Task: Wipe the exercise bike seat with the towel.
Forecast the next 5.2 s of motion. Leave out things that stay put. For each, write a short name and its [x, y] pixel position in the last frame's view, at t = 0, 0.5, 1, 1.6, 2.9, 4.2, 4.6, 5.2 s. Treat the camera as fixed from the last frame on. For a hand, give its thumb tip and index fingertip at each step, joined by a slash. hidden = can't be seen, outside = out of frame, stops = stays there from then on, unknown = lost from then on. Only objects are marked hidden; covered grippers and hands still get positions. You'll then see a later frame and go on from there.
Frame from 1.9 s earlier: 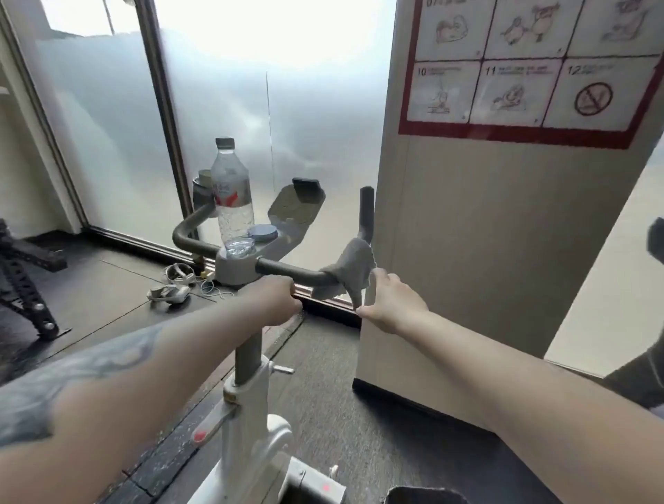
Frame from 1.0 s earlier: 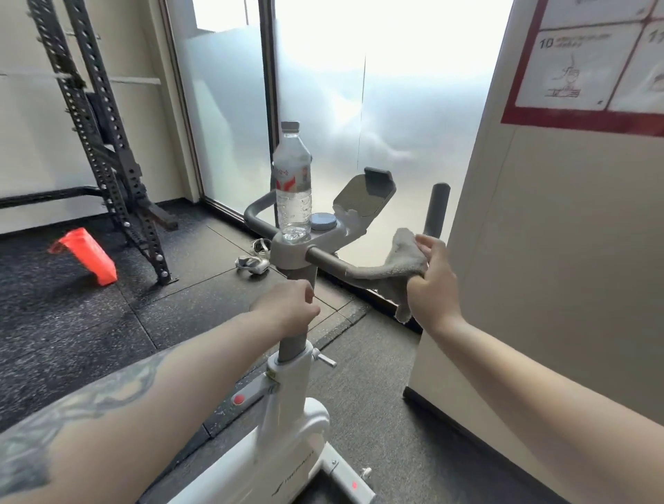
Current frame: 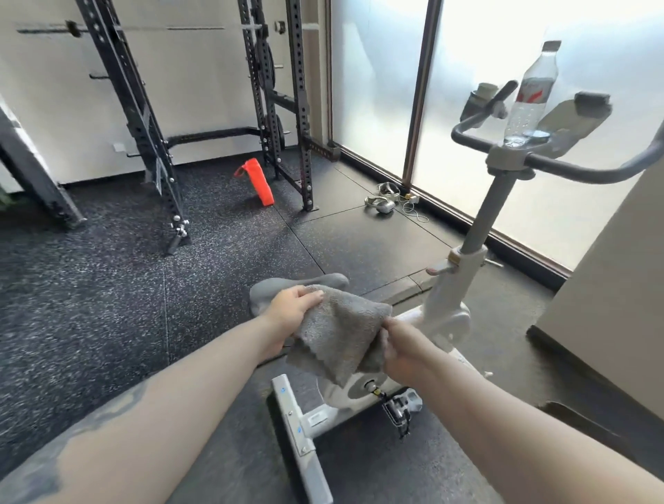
gray towel: [341, 333] [235, 350] [288, 366] [280, 328] [297, 322] [295, 306] [312, 299] [267, 318]
left hand: [322, 295]/[327, 299] [234, 327]/[232, 323] [227, 317]/[235, 315] [269, 320]/[285, 305] [277, 316]/[293, 294] [268, 304]/[283, 297] stops
right hand: [372, 320]/[356, 325] [240, 333]/[242, 337] [303, 358]/[304, 352] [272, 356]/[287, 324] [295, 339]/[297, 324] [299, 322]/[301, 304] [313, 313]/[317, 296] [255, 344]/[268, 313]

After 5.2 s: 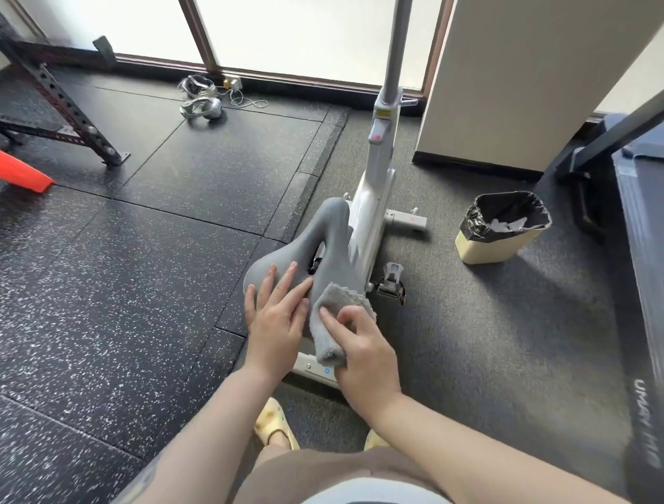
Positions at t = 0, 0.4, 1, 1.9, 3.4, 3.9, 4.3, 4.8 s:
gray towel: [334, 317] [331, 299] [333, 279] [302, 307] [325, 304] [335, 256] [332, 262] [320, 229]
left hand: [306, 298]/[313, 277] [307, 319]/[311, 293] [309, 319]/[308, 299] [303, 335]/[245, 294] [305, 310]/[243, 292] [312, 312]/[244, 288] [327, 312]/[243, 277] [326, 312]/[247, 267]
right hand: [340, 356]/[322, 310] [348, 324]/[322, 293] [346, 310]/[327, 272] [318, 339]/[292, 322] [338, 336]/[309, 303] [350, 275]/[322, 248] [339, 278]/[323, 248] [327, 244]/[307, 220]

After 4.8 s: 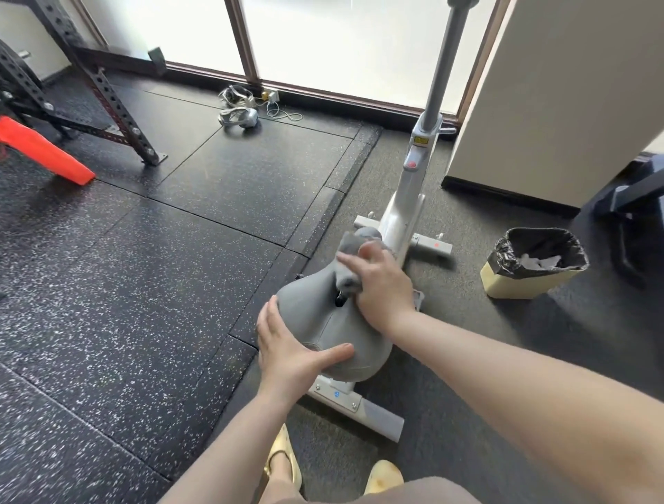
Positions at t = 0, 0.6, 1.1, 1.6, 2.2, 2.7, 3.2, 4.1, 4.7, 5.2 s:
gray towel: [352, 260] [351, 219] [382, 239] [374, 294] [371, 339] [345, 319] [350, 324] [340, 331] [315, 331] [333, 295]
left hand: [353, 351]/[276, 292] [346, 351]/[288, 280] [348, 350]/[288, 279] [347, 349]/[288, 280] [348, 352]/[270, 304] [286, 335]/[274, 304] [277, 341]/[275, 309] [273, 319]/[291, 283] [278, 324]/[285, 290] [288, 352]/[277, 301]
right hand: [358, 276]/[339, 249] [362, 228]/[348, 227] [379, 253]/[375, 230] [378, 320]/[375, 272] [372, 395]/[357, 332] [356, 355]/[328, 316] [342, 374]/[319, 338] [304, 358]/[320, 308] [290, 370]/[286, 316] [338, 322]/[328, 273]

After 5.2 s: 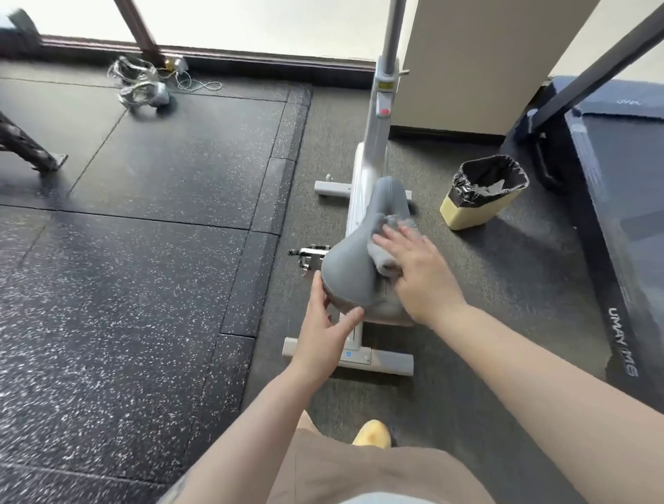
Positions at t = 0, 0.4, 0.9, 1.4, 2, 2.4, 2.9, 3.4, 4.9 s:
gray towel: [387, 247] [376, 262] [337, 267] [400, 264] [350, 240] [343, 230] [395, 231] [375, 256] [426, 264]
left hand: [365, 313]/[324, 270] [363, 313]/[322, 265] [358, 317]/[338, 277] [359, 298]/[336, 249] [373, 292]/[327, 258] [376, 294]/[322, 259] [363, 288]/[332, 253] [339, 265]/[340, 247] [380, 266]/[375, 224]
right hand: [399, 272]/[376, 228] [369, 300]/[346, 259] [353, 297]/[313, 286] [420, 283]/[392, 254] [371, 251]/[337, 248] [348, 224]/[342, 227] [410, 241]/[386, 231] [375, 290]/[359, 251] [437, 305]/[406, 261]

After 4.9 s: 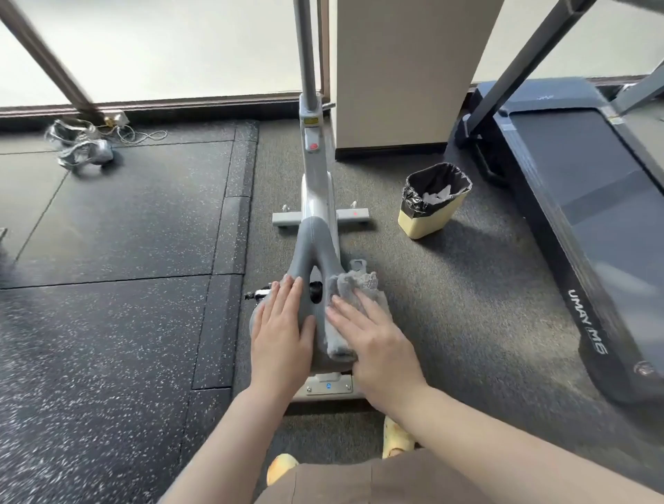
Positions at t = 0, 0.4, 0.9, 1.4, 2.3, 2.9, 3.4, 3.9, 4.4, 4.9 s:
gray towel: [351, 306] [333, 296] [314, 270] [320, 299] [257, 287] [275, 315] [344, 275] [371, 301] [360, 294] [334, 241]
left hand: [308, 314]/[296, 273] [305, 307]/[281, 278] [292, 331]/[260, 307] [272, 326]/[265, 305] [274, 345]/[259, 320] [253, 305]/[266, 295] [305, 300]/[295, 269] [304, 297]/[292, 261] [313, 292]/[291, 263] [337, 291]/[291, 247]
right hand: [367, 346]/[331, 306] [358, 325]/[321, 311] [331, 283]/[318, 282] [342, 344]/[308, 316] [271, 288]/[270, 293] [280, 359]/[254, 339] [353, 300]/[340, 260] [375, 312]/[357, 277] [367, 310]/[352, 278] [329, 243]/[324, 238]

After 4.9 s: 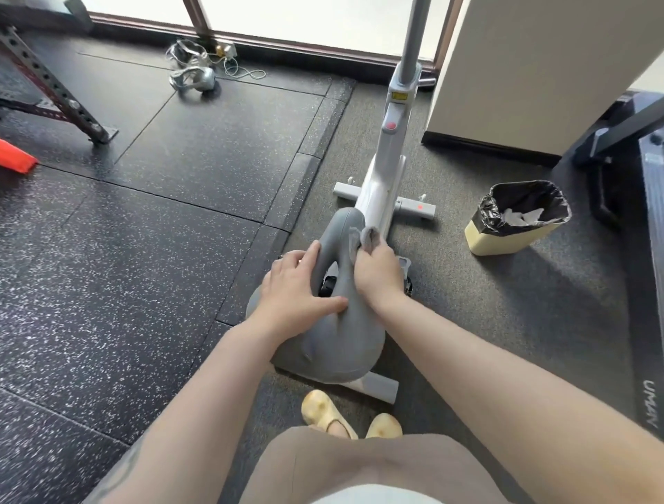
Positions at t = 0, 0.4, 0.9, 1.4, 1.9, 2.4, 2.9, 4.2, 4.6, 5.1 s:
gray towel: [365, 241] [370, 226] [350, 213] [331, 214] [287, 250] [310, 231] [287, 248] [338, 216] [347, 218] [297, 244]
left hand: [346, 298]/[317, 234] [364, 289]/[320, 223] [368, 286]/[319, 220] [338, 275]/[288, 267] [303, 307]/[267, 288] [298, 300]/[264, 288] [293, 298]/[267, 285] [319, 271]/[286, 266] [319, 268]/[289, 269] [311, 316]/[273, 305]
right hand: [358, 242]/[357, 235] [360, 226]/[358, 222] [361, 227]/[342, 210] [331, 247]/[319, 242] [282, 260]/[297, 261] [301, 240]/[319, 249] [281, 253]/[295, 254] [331, 197]/[329, 219] [325, 197]/[331, 216] [296, 247]/[304, 248]

